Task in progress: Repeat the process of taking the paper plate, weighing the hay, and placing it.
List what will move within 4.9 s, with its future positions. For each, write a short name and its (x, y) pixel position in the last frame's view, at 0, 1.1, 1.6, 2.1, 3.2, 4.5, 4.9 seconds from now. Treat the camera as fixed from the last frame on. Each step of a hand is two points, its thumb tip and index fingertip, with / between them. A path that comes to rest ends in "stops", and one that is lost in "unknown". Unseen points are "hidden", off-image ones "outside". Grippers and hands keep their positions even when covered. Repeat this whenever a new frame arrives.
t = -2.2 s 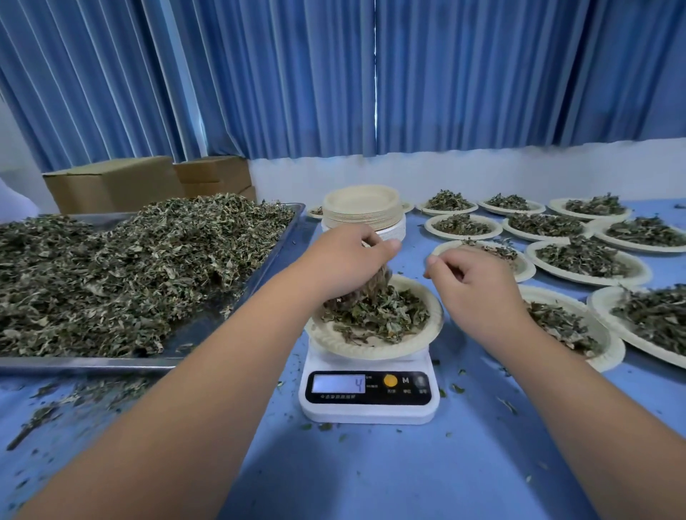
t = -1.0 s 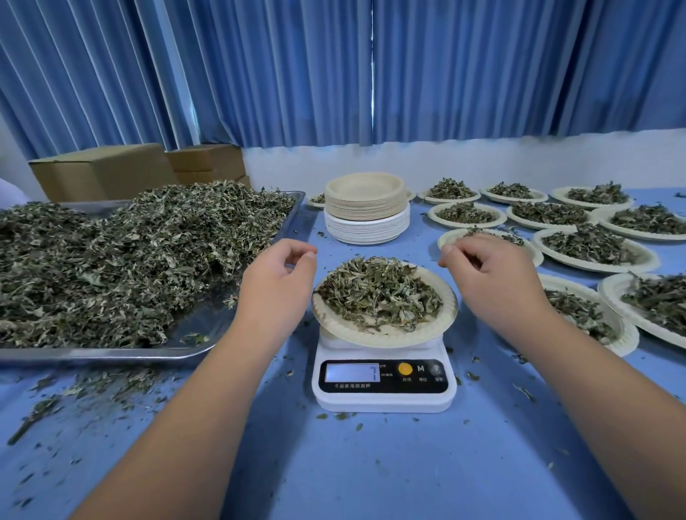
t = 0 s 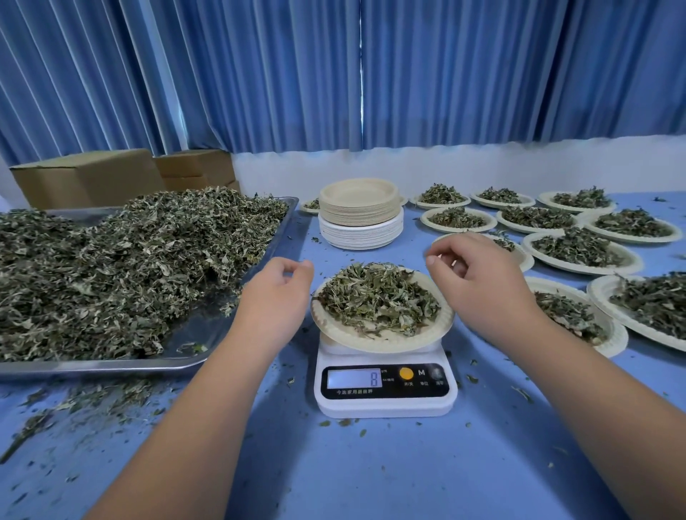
clump of dried leaves: hidden (364, 265) (358, 246) (354, 247) (221, 271) (287, 246) hidden
left hand: (307, 255)/(308, 268) (384, 261)/(375, 262) (385, 249)/(360, 247) (354, 228)/(362, 242) (225, 264)/(221, 263) (284, 233)/(288, 227) (359, 255)/(371, 245)

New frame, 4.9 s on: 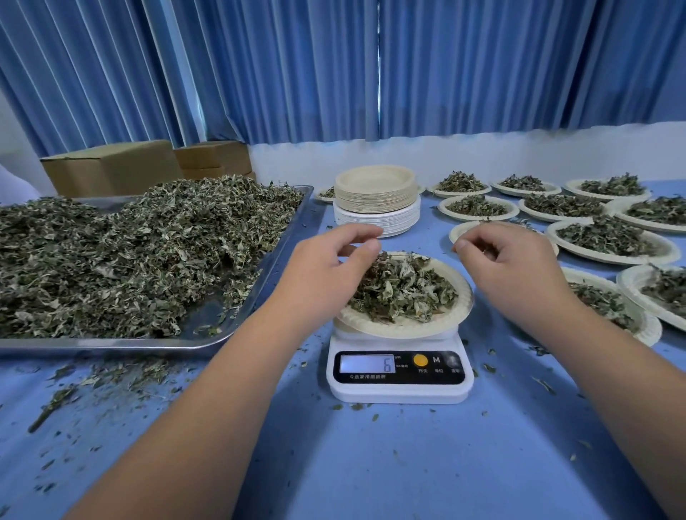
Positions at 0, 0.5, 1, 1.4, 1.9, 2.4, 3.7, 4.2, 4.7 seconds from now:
beige paper plate with dried leaves: (400, 295) (400, 295) (400, 295) (400, 295) (400, 295) (399, 295) (681, 197) outside outside
left hand: (374, 239)/(386, 229) (261, 260)/(267, 260) (222, 299)/(261, 280) (223, 295)/(254, 285) (255, 257)/(257, 255) (327, 257)/(330, 263) (568, 193)/(548, 169) (583, 225)/(598, 206) (570, 231)/(589, 213)
right hand: (461, 242)/(454, 252) (461, 243)/(454, 253) (462, 241)/(454, 252) (462, 244)/(454, 255) (466, 232)/(460, 260) (454, 250)/(481, 287) outside outside outside

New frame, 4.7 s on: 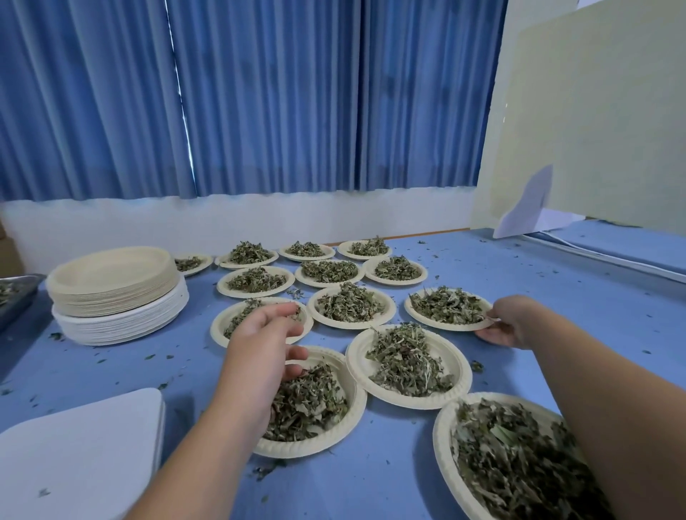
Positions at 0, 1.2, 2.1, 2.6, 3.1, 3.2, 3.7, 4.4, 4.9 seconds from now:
beige paper plate with dried leaves: (450, 310) (332, 295) stops
beige paper plate: (110, 271) (110, 271) (110, 271) (95, 270) (92, 271) (91, 271) (68, 259) (36, 404) (68, 471)
left hand: (287, 323)/(298, 304) outside outside outside outside outside outside outside outside
right hand: (489, 320)/(487, 322) (250, 290)/(250, 294) (97, 298)/(109, 284) (102, 286)/(98, 295) (115, 285)/(102, 293) (112, 283)/(100, 291) (101, 255)/(88, 268) (129, 385)/(87, 378) (159, 409)/(124, 381)

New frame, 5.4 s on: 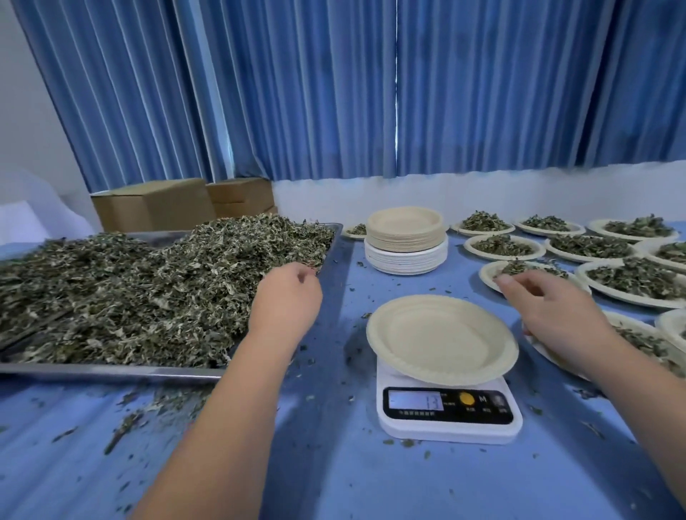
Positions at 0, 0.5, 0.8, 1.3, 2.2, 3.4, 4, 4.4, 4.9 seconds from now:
handful of dried leaves: hidden hidden hidden hidden hidden (296, 272) (445, 290) (446, 335) (446, 335)
left hand: (303, 272)/(317, 273) (303, 280)/(285, 261) (297, 300)/(286, 307) (298, 270)/(290, 305) (319, 339)/(301, 342) (324, 241)/(313, 270) (489, 271)/(470, 289) (474, 291)/(465, 302) (286, 321)/(247, 323)
right hand: (498, 273)/(500, 294) (486, 273)/(494, 302) (488, 271)/(494, 299) (489, 276)/(497, 301) (492, 285)/(492, 311) (502, 279)/(493, 303) (502, 280)/(500, 305) (497, 284)/(495, 308) (497, 284)/(496, 311)

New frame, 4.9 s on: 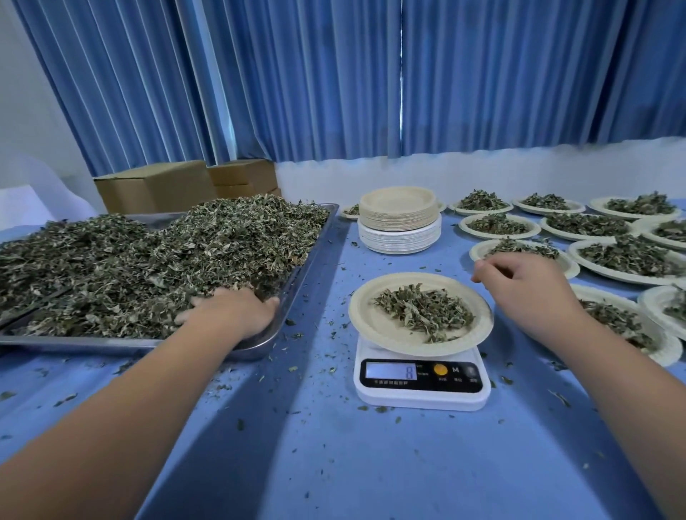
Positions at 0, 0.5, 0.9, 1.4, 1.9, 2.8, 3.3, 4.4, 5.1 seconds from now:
small bunch of dried leaves: hidden hidden (259, 317) (250, 296) (256, 273) (403, 287) (401, 289) (401, 289) (381, 279)
left hand: (275, 298)/(239, 301) (271, 306)/(275, 301) (257, 322)/(270, 313) (265, 276)/(251, 290) (265, 274)/(275, 274) (432, 249)/(407, 259) (361, 229)/(372, 248) (398, 280)/(390, 265) (390, 269)/(390, 275)

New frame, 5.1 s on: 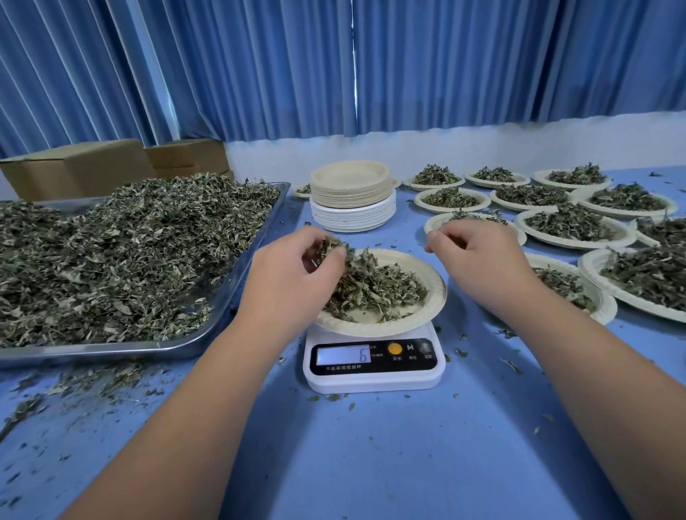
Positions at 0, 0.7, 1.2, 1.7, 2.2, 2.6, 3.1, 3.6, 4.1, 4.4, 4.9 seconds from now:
small bunch of dried leaves: (330, 257) (360, 272) hidden hidden hidden hidden hidden hidden hidden hidden hidden
pinch of dried leaves: hidden hidden hidden hidden hidden hidden hidden (188, 304) (180, 261) (247, 230) (362, 270)
left hand: (339, 245)/(338, 251) (245, 258)/(240, 263) (250, 270)/(216, 293) (255, 286)/(220, 305) (230, 267)/(208, 302) (228, 272)/(195, 292) (234, 326)/(208, 330) (191, 305)/(201, 295) (189, 255)/(192, 250) (259, 230)/(270, 220) (364, 221)/(368, 204)

